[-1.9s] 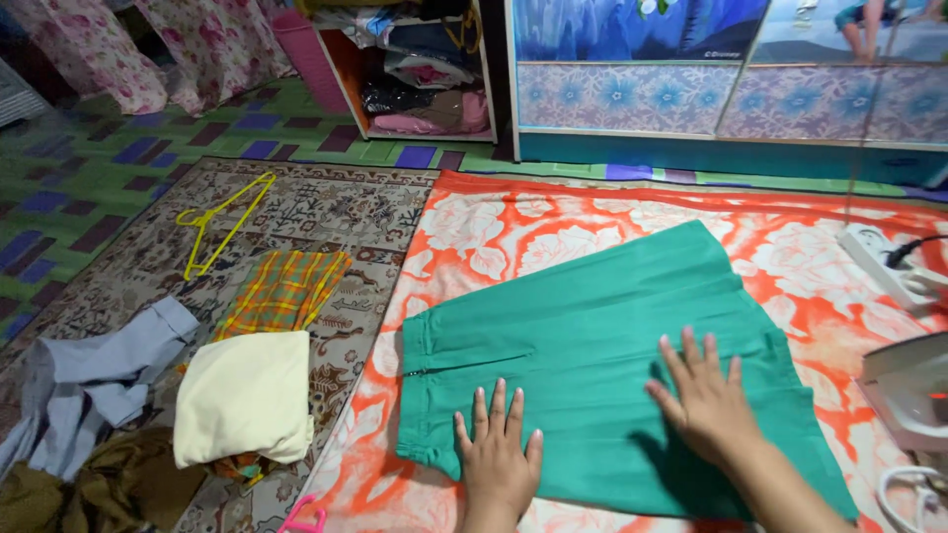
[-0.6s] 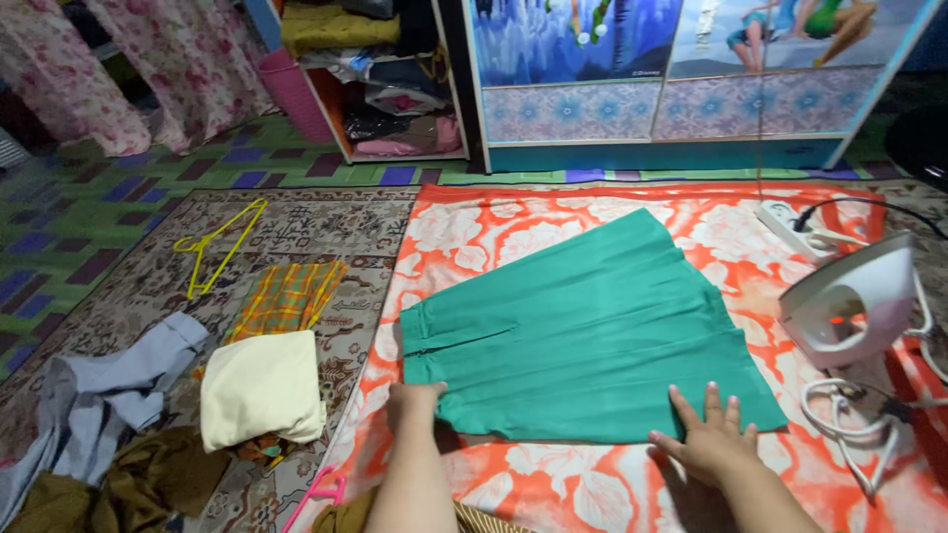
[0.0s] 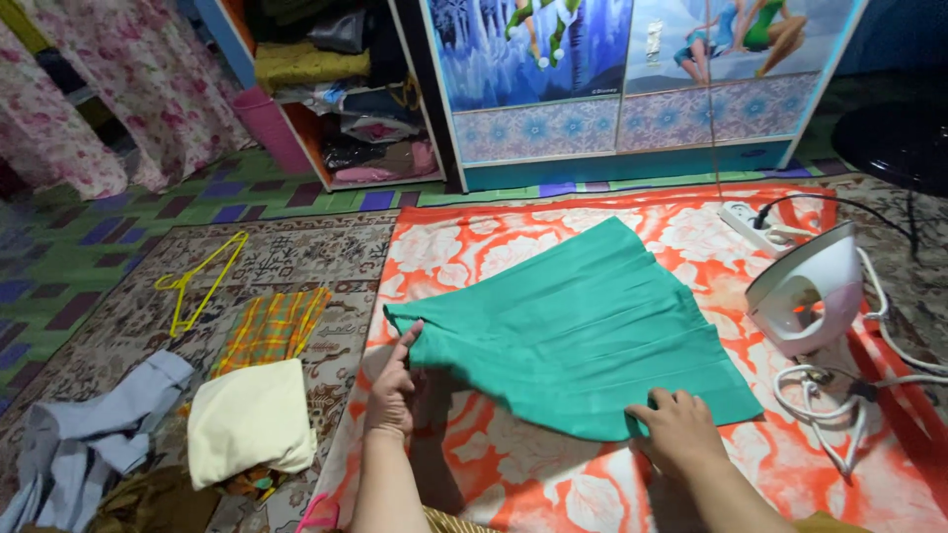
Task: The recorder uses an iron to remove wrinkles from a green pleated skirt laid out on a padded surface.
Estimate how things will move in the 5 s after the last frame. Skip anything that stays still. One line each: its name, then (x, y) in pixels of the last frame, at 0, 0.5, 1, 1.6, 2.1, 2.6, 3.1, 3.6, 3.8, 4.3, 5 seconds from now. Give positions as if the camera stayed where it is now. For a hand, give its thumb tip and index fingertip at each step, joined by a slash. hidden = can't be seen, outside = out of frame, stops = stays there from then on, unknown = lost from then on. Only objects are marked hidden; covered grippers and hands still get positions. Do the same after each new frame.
green pleated skirt: (581, 338) (609, 324) (682, 278) (674, 355) (560, 395) (576, 392) (573, 394) (564, 373) (556, 368) (559, 359) (565, 358)
left hand: (411, 368)/(422, 325) (468, 297)/(469, 285) (739, 194)/(757, 148) (602, 190)/(588, 144) (405, 405)/(368, 405) (423, 402)/(375, 412) (397, 381)/(381, 407) (411, 351)/(386, 351) (405, 355)/(379, 356) (450, 310)/(434, 290) (476, 304)/(468, 291)
right hand: (636, 446)/(629, 410) (653, 411)/(679, 410) (680, 378)/(673, 384) (751, 293)/(749, 282) (657, 353)/(684, 334) (723, 442)/(753, 422) (716, 384)/(759, 372) (616, 302)/(639, 309) (634, 240)/(626, 248) (613, 244)/(638, 240) (616, 245)/(626, 244)

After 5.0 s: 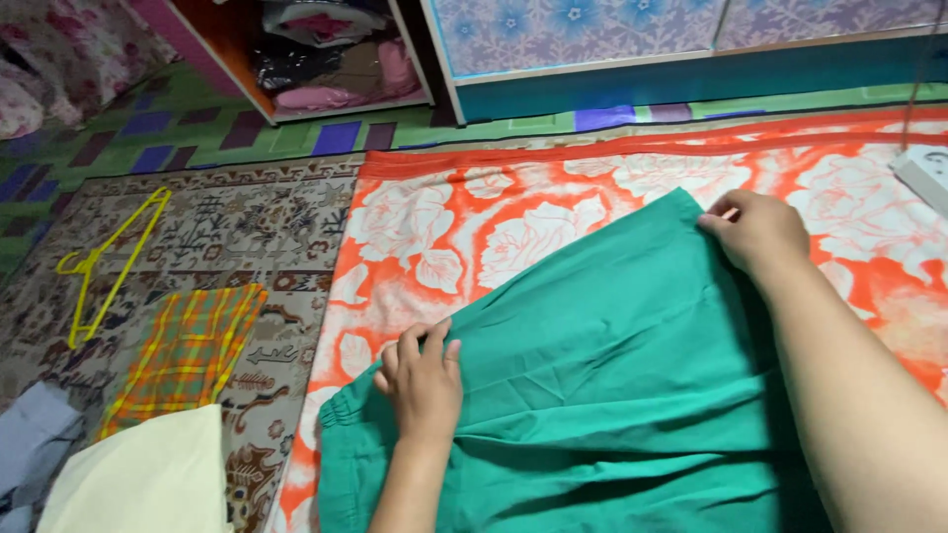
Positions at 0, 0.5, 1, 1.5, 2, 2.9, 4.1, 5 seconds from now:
green pleated skirt: (600, 392) (611, 405) (608, 412) (607, 410) (611, 413) (605, 407) (609, 412) (603, 430)
left hand: (458, 347)/(445, 325) (467, 356)/(456, 347) (401, 361)/(375, 353) (384, 362)/(364, 347) (537, 375)/(520, 371) (504, 349)/(484, 354) (509, 369)/(487, 368) outside/(684, 487)
right hand: (699, 223)/(716, 219) (716, 226)/(718, 201) (696, 221)/(731, 210) (694, 204)/(730, 197) (762, 294)/(783, 289) (716, 245)/(723, 232) (673, 285)/(690, 276) outside/(833, 496)

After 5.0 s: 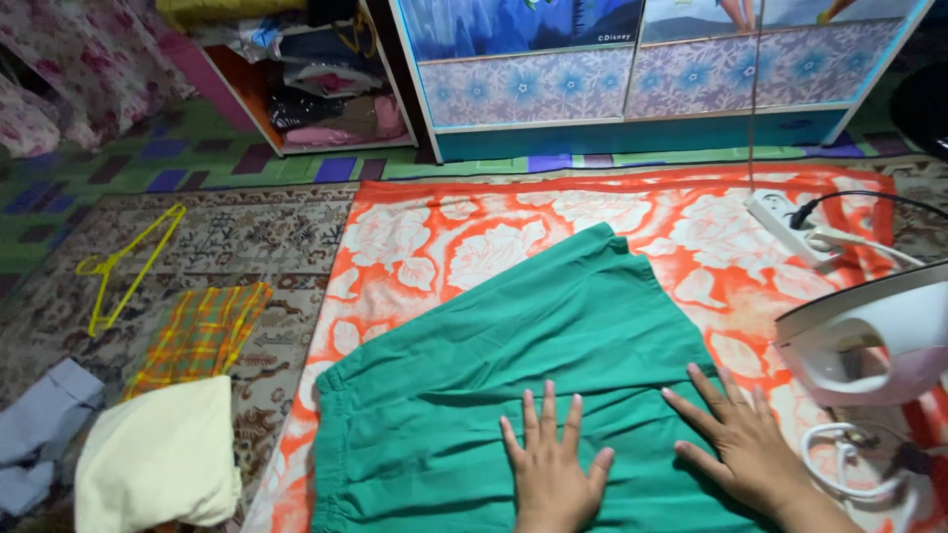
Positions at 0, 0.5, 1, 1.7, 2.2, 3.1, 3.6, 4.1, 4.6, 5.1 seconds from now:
green pleated skirt: (541, 397) (541, 397) (541, 397) (541, 397) (541, 397) (541, 397) (541, 397) (528, 368) (542, 366) (548, 369)
left hand: (611, 453)/(574, 396) (619, 454)/(582, 395) (606, 441)/(564, 390) (613, 458)/(577, 397) (622, 459)/(587, 394) (621, 456)/(584, 393) (570, 468)/(561, 410) (494, 385)/(487, 362) (494, 374)/(485, 362) (470, 364)/(461, 360)
right hand: (675, 451)/(666, 394) (685, 450)/(675, 389) (671, 446)/(664, 388) (676, 451)/(667, 389) (682, 451)/(675, 389) (681, 450)/(673, 387) (667, 418)/(668, 383) (669, 319)/(697, 316) (681, 304)/(702, 295) (669, 290)/(671, 278)

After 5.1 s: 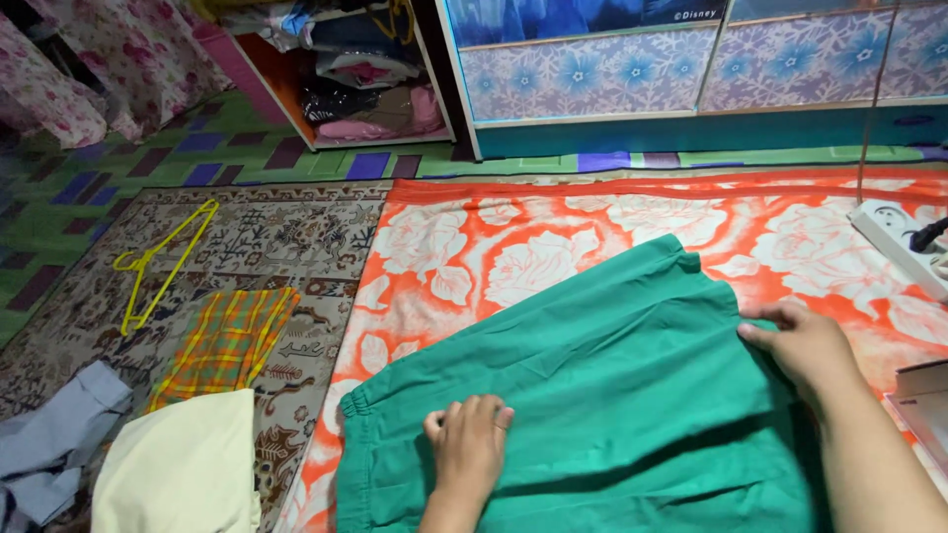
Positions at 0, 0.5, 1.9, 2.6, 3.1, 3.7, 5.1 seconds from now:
green pleated skirt: (592, 412) (583, 412) (604, 454) (601, 458) (602, 470) (612, 472) (599, 465)
left hand: (510, 413)/(499, 406) (489, 411)/(462, 374) (552, 480)/(539, 461) (535, 461)/(534, 436) outside/(603, 520) (620, 524)/(606, 514) outside
right hand: (740, 332)/(741, 316) (713, 288)/(731, 290) (796, 388)/(787, 371) (783, 397)/(814, 377) (810, 491)/(837, 489) (814, 477)/(806, 453) outside

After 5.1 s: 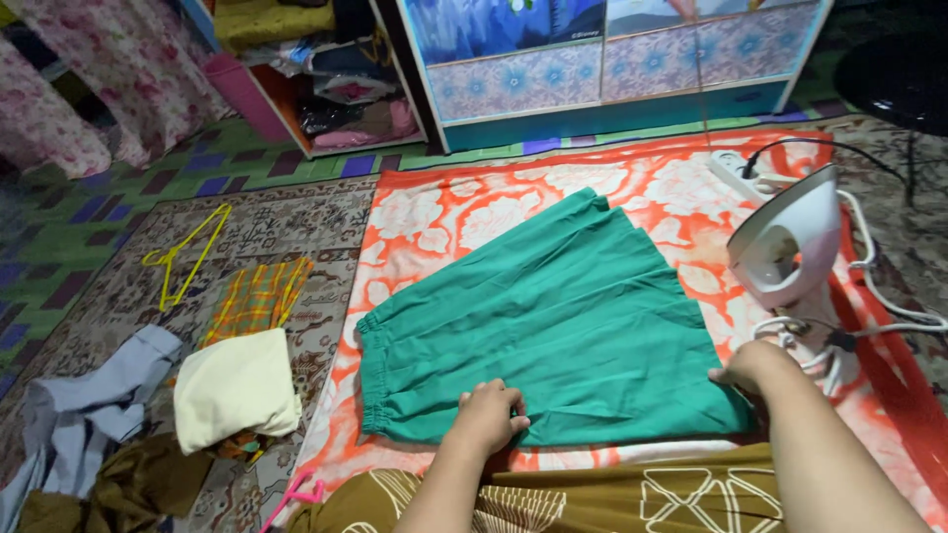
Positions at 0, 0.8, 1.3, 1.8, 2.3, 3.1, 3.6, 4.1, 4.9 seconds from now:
green pleated skirt: (548, 333) (555, 324) (558, 325) (556, 325) (550, 324) (560, 321) (557, 320) (564, 327) (521, 325)
left hand: (527, 425)/(518, 414) (518, 384)/(509, 379) (476, 428)/(460, 401) (530, 397)/(519, 377) (549, 440)/(554, 402) (512, 397)/(488, 364) (377, 379)/(364, 405) (388, 407)/(376, 426) (371, 405)/(348, 385)
right hand: (706, 380)/(740, 381) (717, 366)/(714, 355) (698, 350)/(739, 324) (734, 378)/(766, 383) (742, 388)/(746, 379) (576, 407)/(565, 358) (608, 356)/(616, 316) (581, 347)/(593, 302) (454, 403)/(463, 358)

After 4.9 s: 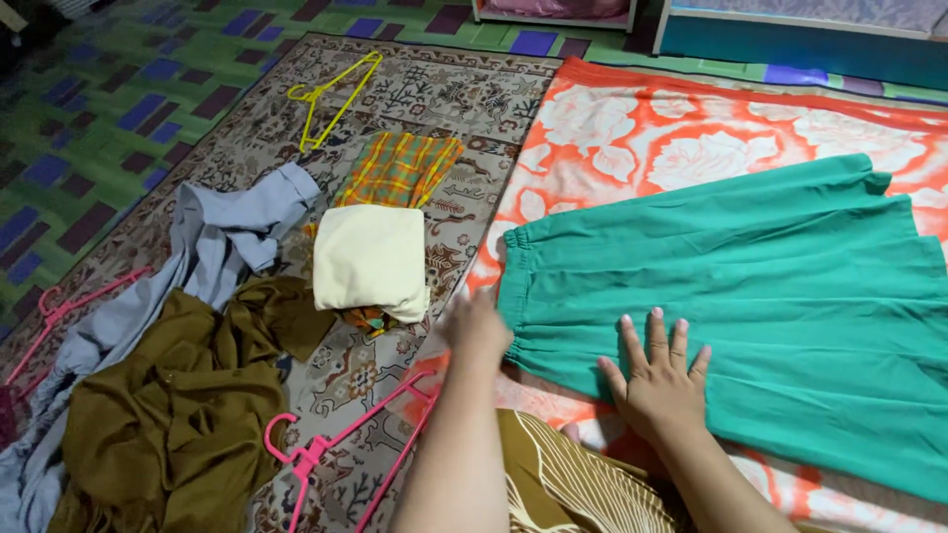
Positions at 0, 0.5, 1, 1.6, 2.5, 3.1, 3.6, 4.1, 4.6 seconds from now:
green pleated skirt: (741, 311) (738, 303) (738, 307) (742, 314) (742, 314) (742, 314) (742, 314) (717, 302) (749, 295)
left hand: (504, 328)/(483, 296) (562, 320)/(531, 268) (516, 256)/(493, 266) (522, 250)/(509, 236) (578, 267)/(547, 227) (715, 245)/(687, 201) stops
right hand: (601, 362)/(626, 316) (572, 345)/(599, 294) (569, 342)/(598, 291) (577, 325)/(595, 284) (637, 274)/(632, 234) (722, 236)/(719, 199) (889, 147)/(892, 133) (871, 166)/(892, 173) (725, 272)/(719, 229)

